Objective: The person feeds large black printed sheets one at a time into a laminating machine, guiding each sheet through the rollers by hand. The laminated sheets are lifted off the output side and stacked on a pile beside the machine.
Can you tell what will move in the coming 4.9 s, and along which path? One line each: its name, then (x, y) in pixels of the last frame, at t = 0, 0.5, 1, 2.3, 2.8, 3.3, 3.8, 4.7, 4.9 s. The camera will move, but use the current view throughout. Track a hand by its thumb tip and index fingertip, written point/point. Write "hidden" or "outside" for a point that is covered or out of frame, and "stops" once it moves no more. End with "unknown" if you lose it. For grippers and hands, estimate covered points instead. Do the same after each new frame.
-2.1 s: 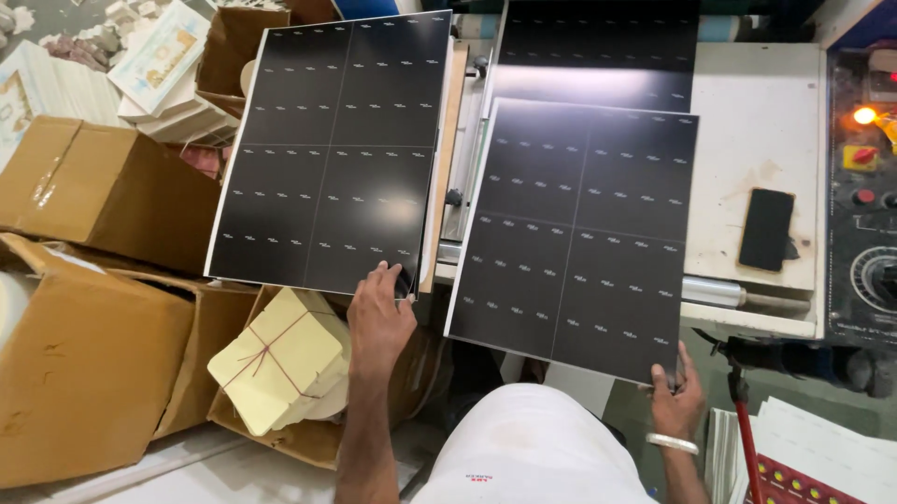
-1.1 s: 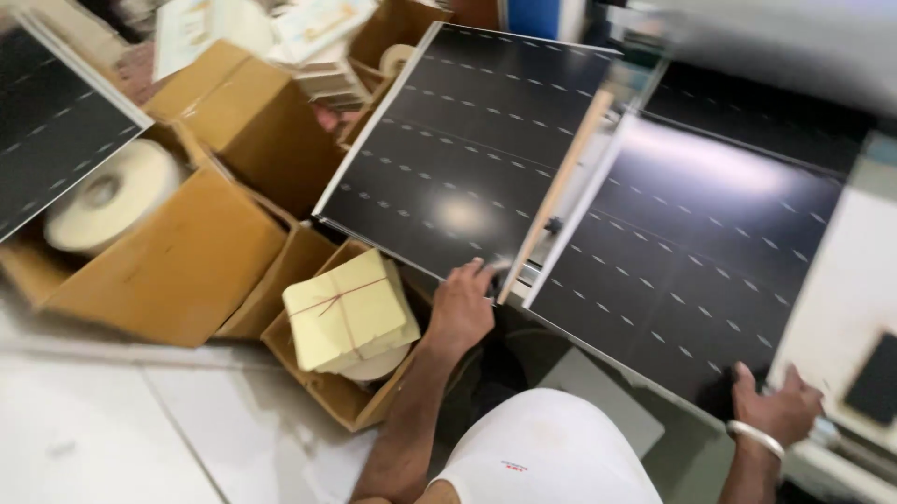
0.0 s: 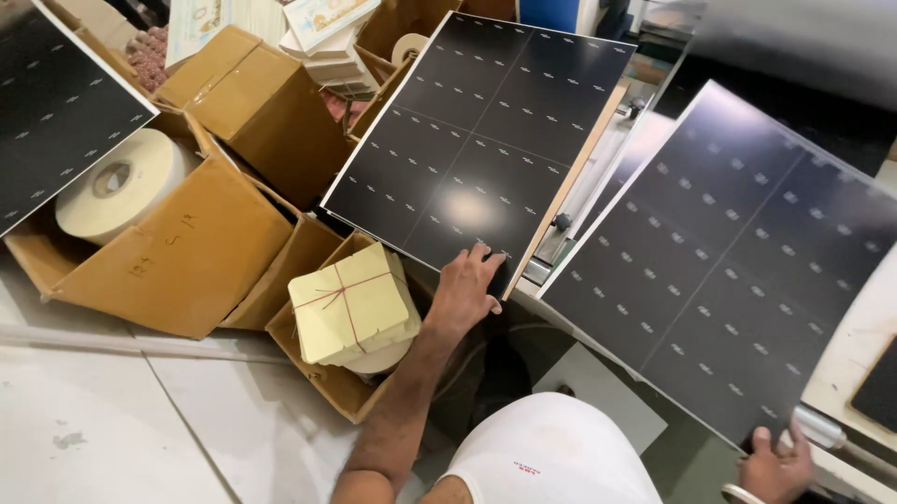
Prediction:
black printed sheet: (726, 255) (690, 257) (696, 264) (686, 252) (755, 163) stops
black printed sheet: (474, 136) (474, 136) (474, 136) (474, 136) (480, 134) (621, 230) (686, 272) (669, 278) (657, 287)
left hand: (498, 308)/(499, 258) (487, 274)/(491, 258) (486, 278)/(495, 254) (485, 289)/(491, 257) (485, 247)/(488, 239) (537, 308)/(536, 267) (492, 286)/(499, 261) (491, 283)/(500, 254) (490, 277)/(499, 249)
right hand: (759, 431)/(789, 421) (727, 419)/(763, 410) (721, 423)/(759, 411) (731, 388)/(770, 379) (663, 341)/(671, 327) (731, 383)/(744, 366) (722, 437)/(752, 423) (699, 438)/(739, 424) (691, 451)/(732, 438)

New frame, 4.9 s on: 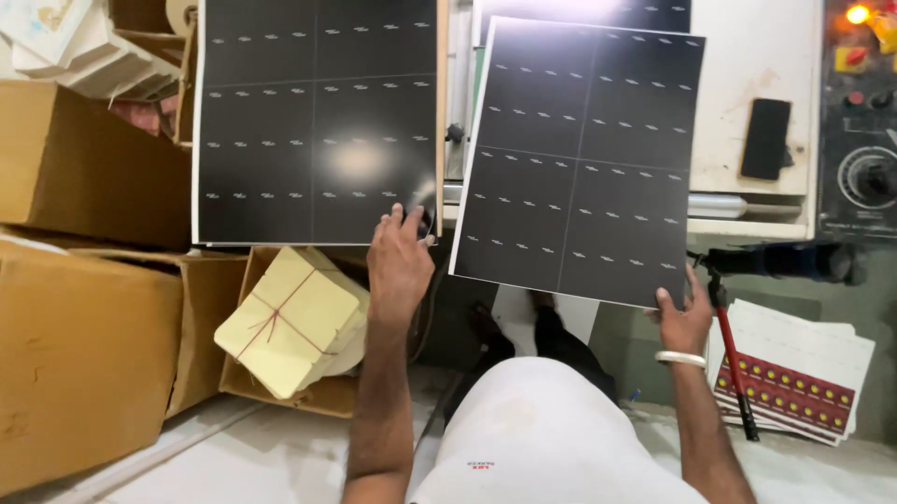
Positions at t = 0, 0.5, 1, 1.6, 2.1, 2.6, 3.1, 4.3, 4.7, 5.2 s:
black printed sheet: (579, 160) (573, 157) (576, 114) (587, 54) (587, 54) (587, 54) (587, 54) (587, 54) (587, 54) hidden
black printed sheet: (317, 84) (317, 84) (317, 84) (318, 83) (314, 86) (319, 102) (328, 98) (591, 118) (576, 117) (573, 63)
left hand: (423, 236)/(416, 203) (420, 237)/(414, 204) (419, 253)/(408, 217) (432, 243)/(421, 214) (426, 242)/(414, 219) (424, 238)/(413, 217) (412, 230)/(413, 218) (446, 262)/(423, 197) (420, 255)/(405, 213) (411, 250)/(409, 227)
right hand: (660, 288)/(687, 260) (662, 278)/(687, 247) (662, 222)/(692, 194) (582, 280)/(596, 260) (565, 274)/(577, 255) (612, 287)/(622, 265) (592, 282)/(595, 264) (670, 252)/(687, 232) (664, 237)/(687, 207) (657, 156)/(682, 125)

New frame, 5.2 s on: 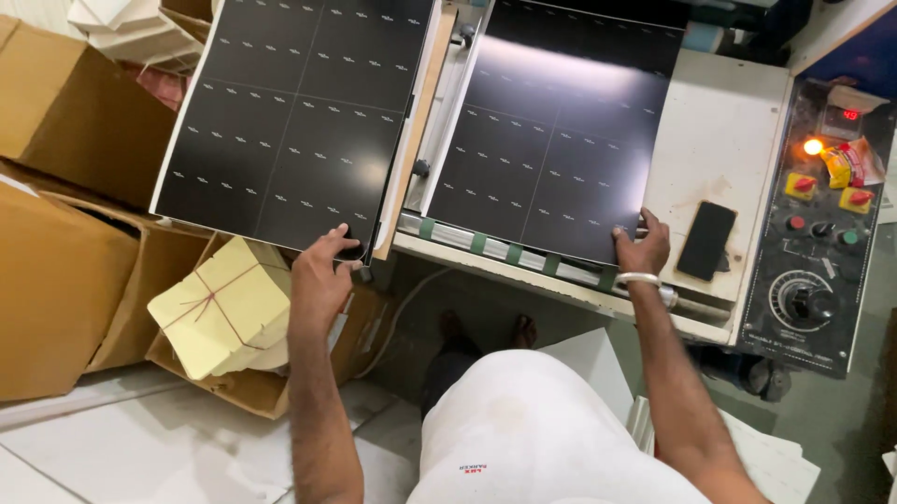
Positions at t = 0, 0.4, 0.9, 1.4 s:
black printed sheet: (555, 129) (559, 95) stops
black printed sheet: (296, 95) (296, 95) (273, 94) (343, 143)
left hand: (350, 263)/(354, 242) (355, 263)/(355, 240) (334, 250)/(340, 234) (433, 299)/(432, 286)
right hand: (617, 232)/(646, 209) (585, 249)/(603, 234) (484, 298)/(487, 283) (481, 264)/(476, 256)

